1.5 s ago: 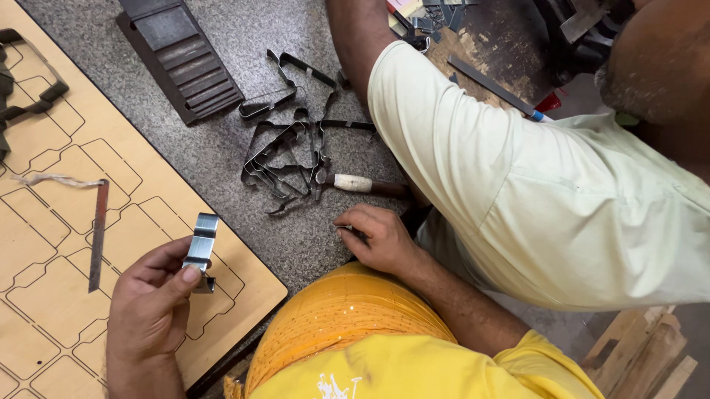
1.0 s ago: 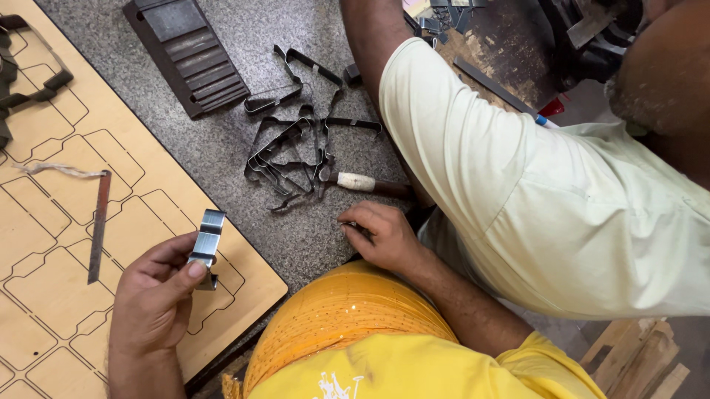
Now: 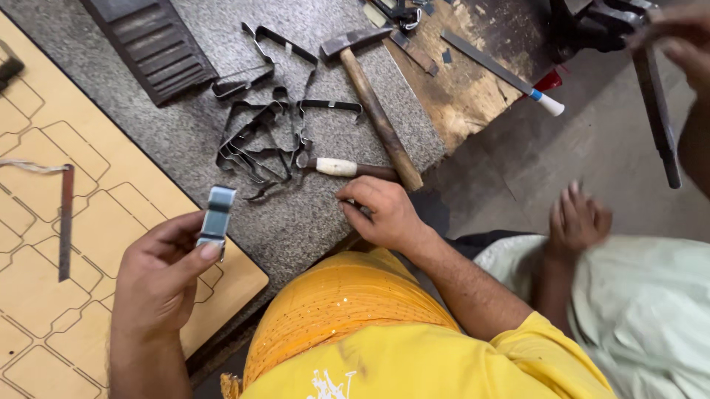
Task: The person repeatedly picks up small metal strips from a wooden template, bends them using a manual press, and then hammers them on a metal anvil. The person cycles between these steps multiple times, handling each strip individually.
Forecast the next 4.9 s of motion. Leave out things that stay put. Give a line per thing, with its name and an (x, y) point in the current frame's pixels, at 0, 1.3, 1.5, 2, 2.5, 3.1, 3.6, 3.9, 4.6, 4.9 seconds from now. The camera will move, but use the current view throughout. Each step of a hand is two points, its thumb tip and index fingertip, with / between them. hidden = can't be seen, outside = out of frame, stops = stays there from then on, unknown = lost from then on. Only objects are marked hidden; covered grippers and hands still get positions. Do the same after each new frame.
bent steel strip: (216, 222) outside outside outside outside outside (353, 191) (234, 276) (107, 303) (96, 304)
manual press lever handle: (657, 109) (659, 170) (673, 182) (648, 182) (629, 184) (630, 163) (616, 99) stops
left hand: (215, 246)/(213, 215) outside outside outside outside outside (342, 176)/(333, 154) (247, 282)/(216, 268) (98, 312)/(83, 309) (93, 315)/(82, 310)
right hand: (344, 206)/(342, 195) (590, 183)/(605, 188) (599, 194)/(614, 202) (603, 187)/(605, 188) (601, 184)/(603, 180) (613, 147)/(638, 125) (387, 160)/(386, 154) (265, 245)/(260, 249) (146, 291)/(124, 280) (119, 282)/(112, 278)

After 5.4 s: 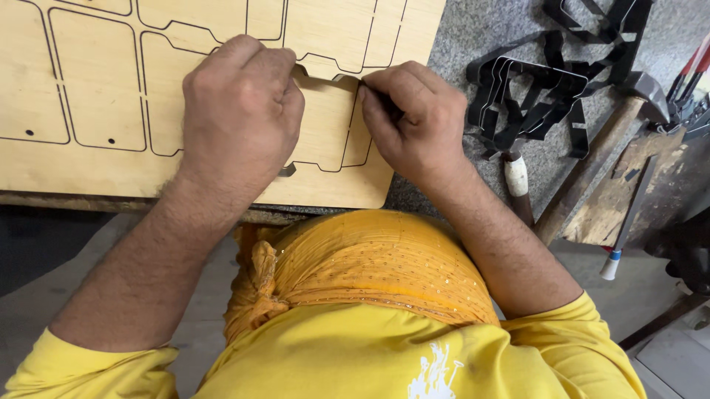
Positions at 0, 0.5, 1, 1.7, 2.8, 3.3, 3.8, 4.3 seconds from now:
bent steel strip: (308, 76) (303, 72) (323, 83) (707, 352) outside hidden hidden hidden
manual press lever handle: (663, 321) (663, 321) (663, 321) (663, 321) (522, 395) (519, 382) (514, 389) (516, 367)
left hand: (280, 77)/(288, 60) (274, 73)/(284, 57) (298, 73)/(307, 60) (708, 361)/(702, 343) outside outside outside outside
right hand: (367, 84)/(370, 80) (379, 90)/(380, 70) (374, 98)/(385, 89) outside (540, 385)/(535, 387) (532, 377)/(531, 378) (522, 377)/(521, 377) (533, 364)/(533, 365)

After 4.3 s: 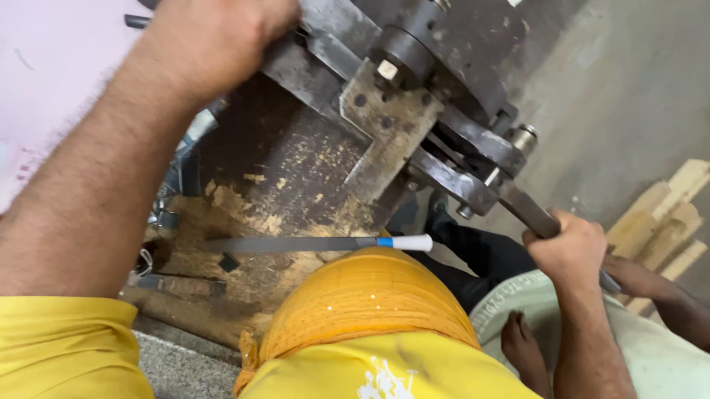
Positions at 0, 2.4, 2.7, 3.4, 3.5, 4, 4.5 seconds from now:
manual press lever handle: (555, 233) (567, 203) (565, 190) (556, 181) (556, 182) (518, 124) (563, 81)
right hand: (534, 232)/(544, 225) (539, 206)/(550, 197) (536, 197)/(548, 188) (534, 190)/(544, 182) (528, 189)/(537, 178) (483, 143)/(506, 103) (255, 288)/(246, 287)

